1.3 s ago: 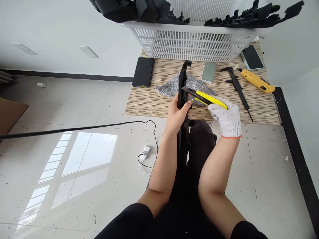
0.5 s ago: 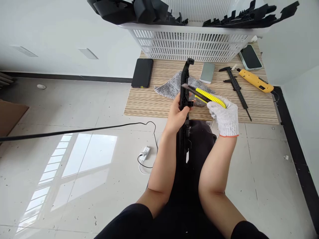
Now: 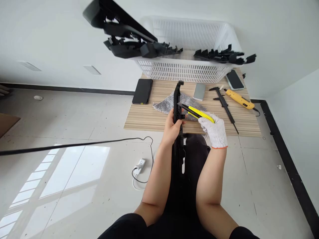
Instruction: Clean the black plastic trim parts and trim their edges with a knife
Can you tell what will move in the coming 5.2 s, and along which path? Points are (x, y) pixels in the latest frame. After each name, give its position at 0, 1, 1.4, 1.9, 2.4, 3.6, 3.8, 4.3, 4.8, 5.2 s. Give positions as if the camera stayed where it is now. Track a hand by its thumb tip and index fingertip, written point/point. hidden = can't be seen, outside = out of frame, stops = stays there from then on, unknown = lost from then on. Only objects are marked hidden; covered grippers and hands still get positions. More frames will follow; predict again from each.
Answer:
long black plastic trim part: (178, 131) (186, 114) (192, 116) (190, 118) (194, 103) (189, 120) (187, 117) (187, 110) (186, 112) (186, 116)
yellow and black utility knife: (197, 113) (201, 109) (208, 108) (210, 108) (214, 113) (209, 108) (208, 108) (208, 111) (210, 109) (210, 111)
left hand: (184, 118)/(182, 109) (190, 108)/(186, 102) (196, 109)/(193, 104) (194, 113)/(193, 106) (196, 106)/(195, 108) (196, 107)/(195, 107) (191, 105)/(192, 104) (191, 104)/(191, 105) (191, 104)/(190, 108) (190, 103)/(190, 109)
right hand: (198, 119)/(200, 113) (204, 116)/(200, 111) (209, 113)/(206, 113) (210, 113)/(211, 116) (212, 117)/(212, 120) (209, 113)/(209, 114) (208, 114)/(208, 115) (209, 115)/(208, 118) stops

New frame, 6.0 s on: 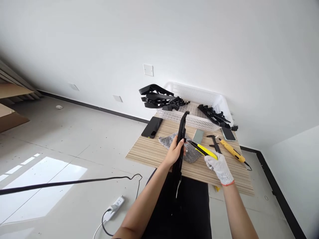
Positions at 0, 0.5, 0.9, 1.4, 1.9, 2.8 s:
long black plastic trim part: (179, 151) (177, 153) (180, 156) (179, 156) (177, 162) (189, 131)
yellow and black utility knife: (203, 150) (197, 152) (199, 151) (200, 150) (201, 151) (204, 159)
left hand: (184, 140)/(182, 142) (182, 143)/(181, 146) (186, 145)/(184, 146) (185, 144)/(183, 144) (181, 144)/(182, 145) (181, 135)/(189, 132)
right hand: (203, 158)/(202, 154) (198, 156)/(197, 154) (199, 157)/(200, 157) (200, 155)/(200, 156) (200, 156)/(202, 158) (189, 176)/(197, 166)

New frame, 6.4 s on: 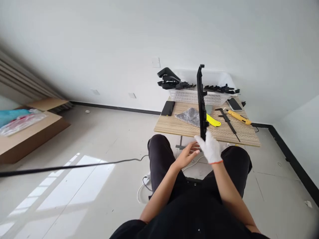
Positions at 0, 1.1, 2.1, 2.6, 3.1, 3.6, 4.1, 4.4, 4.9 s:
long black plastic trim part: (201, 103) (196, 101) (199, 98) (199, 98) (199, 97) (199, 96) stops
yellow and black utility knife: (212, 121) (217, 113) (209, 122) (207, 125) stops
left hand: (198, 152)/(198, 143) (195, 123)/(194, 119) (194, 124)/(196, 117) (195, 125)/(198, 119) (194, 124)/(197, 117) (196, 123)/(197, 116) (196, 123)/(197, 116) (196, 123)/(198, 119) (197, 122)/(198, 120)
right hand: (197, 135)/(205, 128) (217, 117)/(218, 113) (208, 125)/(208, 123) (207, 127)/(206, 124) unknown

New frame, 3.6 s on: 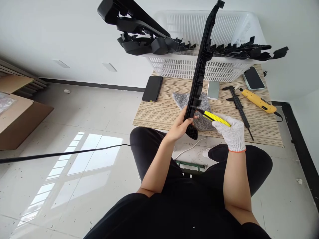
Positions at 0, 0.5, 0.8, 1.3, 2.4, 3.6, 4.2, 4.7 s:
long black plastic trim part: (201, 70) (203, 70) (204, 69) (205, 67) (196, 69) (202, 62) (197, 64) (198, 62)
left hand: (193, 117)/(196, 105) (193, 118)/(196, 106) (194, 118)/(197, 110) (196, 116)/(197, 112) (195, 116)/(197, 111) (196, 98)/(197, 102) (198, 115)/(198, 106) (199, 113)/(198, 105)

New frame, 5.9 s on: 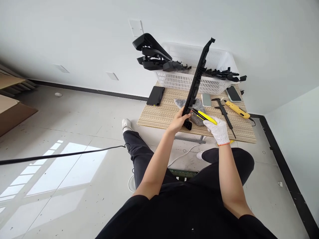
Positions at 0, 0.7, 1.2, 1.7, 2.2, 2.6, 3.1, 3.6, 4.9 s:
left hand: (192, 114)/(193, 109) (187, 108)/(190, 109) (186, 106)/(191, 110) (186, 114)/(190, 107) (188, 118)/(191, 109) (190, 116)/(192, 105) (190, 115)/(191, 104) (191, 115)/(192, 107) (187, 112)/(187, 103)

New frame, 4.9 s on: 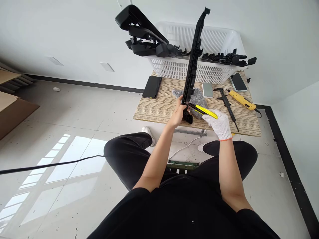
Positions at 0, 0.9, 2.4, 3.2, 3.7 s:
long black plastic trim part: (193, 63) (196, 64) (193, 61) (183, 62) (190, 66)
left hand: (186, 104)/(186, 95) (186, 110)/(188, 100) (190, 110)/(187, 93) (192, 113)/(190, 96) (195, 115)/(195, 98)

